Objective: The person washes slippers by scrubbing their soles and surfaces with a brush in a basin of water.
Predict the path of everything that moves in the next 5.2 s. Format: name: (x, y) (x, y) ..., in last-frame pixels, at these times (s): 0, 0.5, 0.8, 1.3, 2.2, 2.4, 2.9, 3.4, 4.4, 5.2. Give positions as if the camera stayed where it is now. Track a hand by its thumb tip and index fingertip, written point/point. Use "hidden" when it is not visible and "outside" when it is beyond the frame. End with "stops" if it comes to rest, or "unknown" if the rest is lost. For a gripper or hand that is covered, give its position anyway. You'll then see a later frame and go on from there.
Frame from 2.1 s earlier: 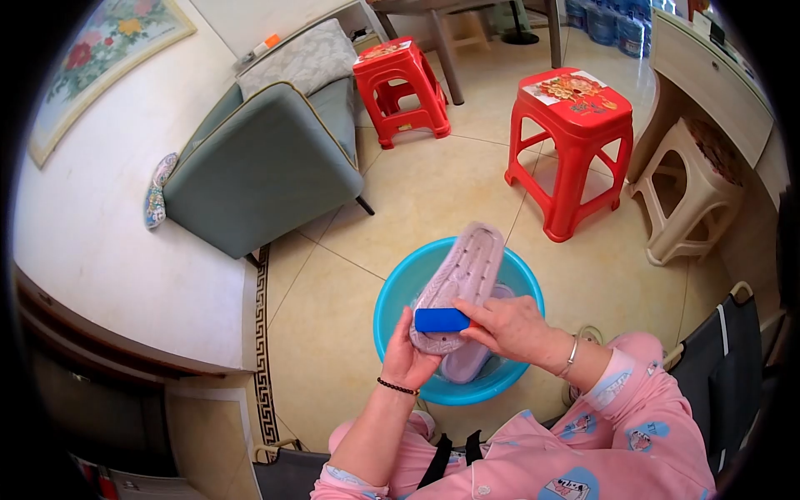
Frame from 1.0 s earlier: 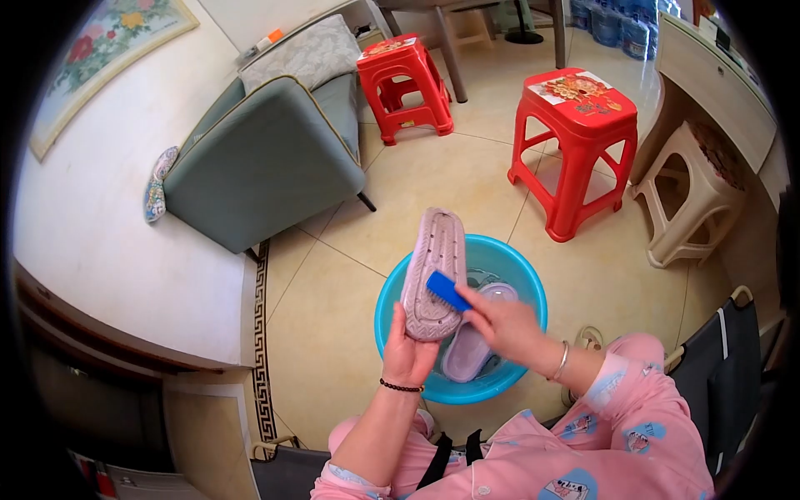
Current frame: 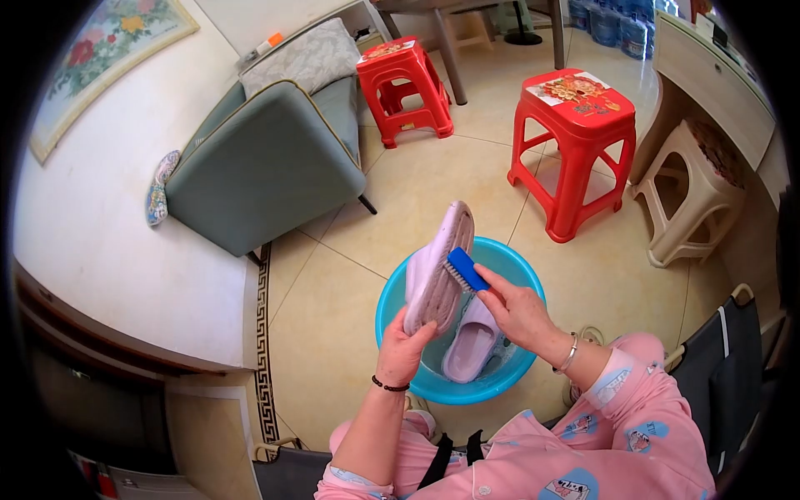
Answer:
lilac slipper: (439, 270) (438, 275) (436, 274) (443, 277) (444, 282) (445, 282) (448, 284) (437, 279) (432, 275) (443, 276)
blue scrub brush: (466, 270) (469, 264) (446, 300) (443, 304) (455, 283) (440, 308) (433, 320) (457, 280) (435, 317) (460, 272)
left hand: (434, 323)/(430, 297) (439, 326)/(437, 305) (435, 328)/(434, 310) (436, 336)/(436, 317) (430, 325)/(426, 294) (426, 328)/(427, 294) (384, 305)/(427, 290) (392, 305)/(422, 285) (399, 307)/(417, 287) (427, 329)/(427, 292)
right hand: (482, 299)/(477, 268) (482, 292)/(478, 261) (466, 324)/(455, 293) (464, 334)/(451, 304) (472, 313)/(467, 279) (459, 339)/(448, 305) (456, 344)/(441, 314) (473, 304)/(468, 274) (459, 344)/(443, 316) (474, 302)/(470, 269)

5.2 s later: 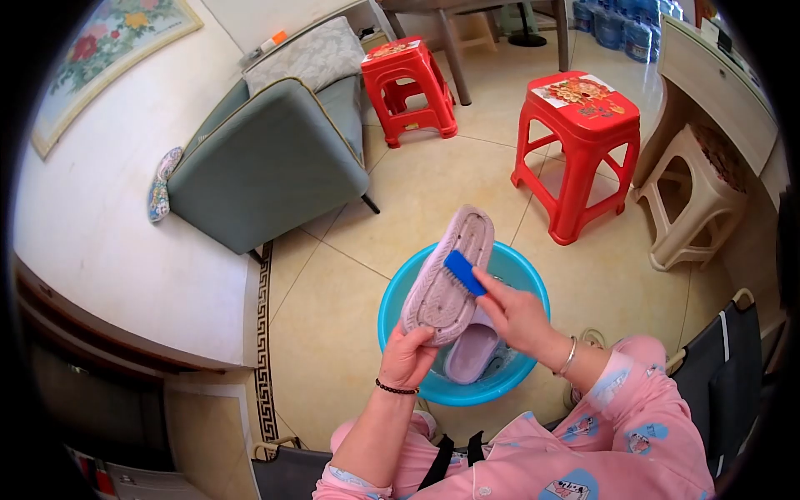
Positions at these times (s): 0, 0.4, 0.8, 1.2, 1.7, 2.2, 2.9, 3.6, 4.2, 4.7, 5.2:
lilac slipper: (448, 276) (447, 279) (456, 282) (431, 277) (462, 281) (441, 274) (446, 273) (432, 273) (445, 277) (452, 279) (442, 275)
blue scrub brush: (465, 272) (477, 258) (434, 317) (434, 330) (452, 283) (466, 273) (460, 278) (437, 323) (443, 303) (457, 279) (466, 271)
left hand: (432, 330)/(431, 293) (426, 333)/(428, 293) (394, 308)/(438, 292) (383, 305)/(412, 285) (414, 308)/(446, 288) (418, 311)/(425, 285) (431, 330)/(427, 292) (398, 313)/(413, 297) (435, 329)/(431, 294) (432, 329)/(432, 293) (443, 323)/(439, 299)
right hand: (479, 303)/(475, 270) (489, 285)/(487, 253) (458, 347)/(445, 316) (463, 352)/(444, 324) (469, 314)/(464, 279) (481, 300)/(477, 268) (478, 305)/(474, 272) (461, 347)/(447, 320) (462, 331)/(452, 299) (475, 307)/(470, 277) (481, 301)/(477, 268)

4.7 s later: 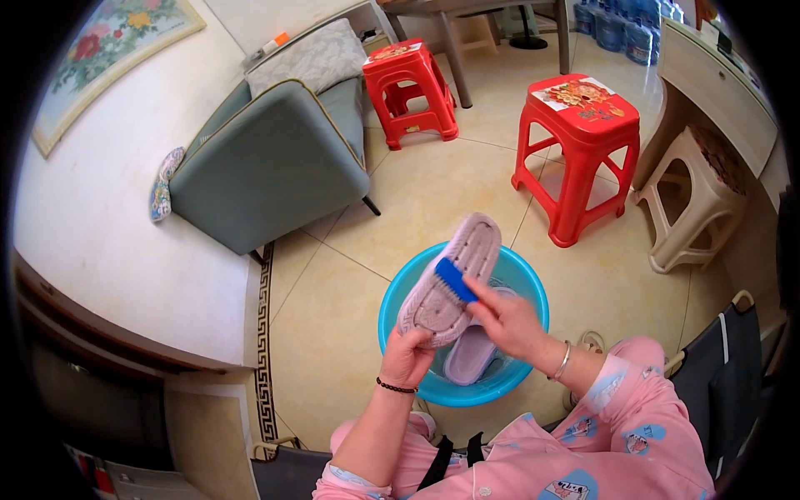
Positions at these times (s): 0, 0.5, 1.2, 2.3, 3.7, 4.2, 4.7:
lilac slipper: (450, 280) (439, 276) (438, 278) (438, 286) (440, 287) (451, 297) (444, 297)
blue scrub brush: (455, 280) (463, 273) (447, 300) (447, 304) (442, 315) stops
left hand: (430, 330)/(430, 294) (441, 323)/(437, 300) (441, 334)/(441, 318) (442, 342)/(443, 320) (445, 347)/(451, 322) (460, 354)/(465, 338) (466, 349)/(468, 332)
right hand: (472, 308)/(467, 278) (478, 302)/(474, 269) (472, 321)/(463, 287) (469, 328)/(458, 301) (469, 333)/(455, 305) (473, 336)/(458, 311) (470, 339)/(457, 314)

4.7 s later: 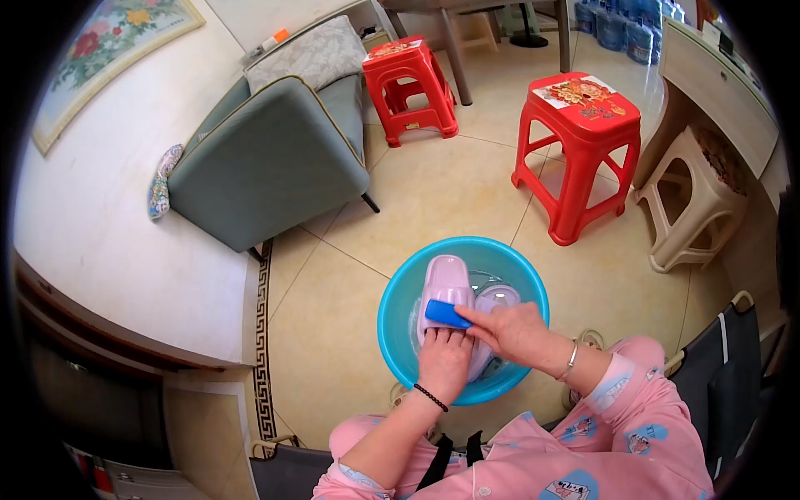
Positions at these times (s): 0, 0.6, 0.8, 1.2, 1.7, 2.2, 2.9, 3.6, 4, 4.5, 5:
lilac slipper: (445, 295) (452, 310) (439, 297) (438, 295) (442, 289) (453, 288) (439, 295) (444, 284) (442, 286) (445, 291) (452, 296)
blue scrub brush: (449, 314) (461, 295) (447, 324) (451, 296) (461, 275) (477, 256) (457, 288) (450, 298) (473, 259) (477, 259) (483, 254)
left hand: (467, 348)/(469, 331) (474, 353)/(473, 338) (467, 346)/(465, 328) (454, 347)/(452, 319) (448, 340)/(441, 312) (452, 332)/(440, 309) (452, 327)/(440, 314) (449, 324)/(438, 309) (441, 326)/(429, 309) (447, 333)/(441, 322) (453, 348)/(452, 326)
right hand: (471, 337)/(458, 312) (477, 317)/(470, 295) (473, 338)/(460, 317) (475, 318)/(465, 294) (480, 301)/(474, 274) (492, 281)/(489, 254) (477, 310)/(470, 281) (474, 324)/(462, 295) (490, 286)/(486, 259) (494, 285)/(489, 259) (497, 277)/(494, 253)

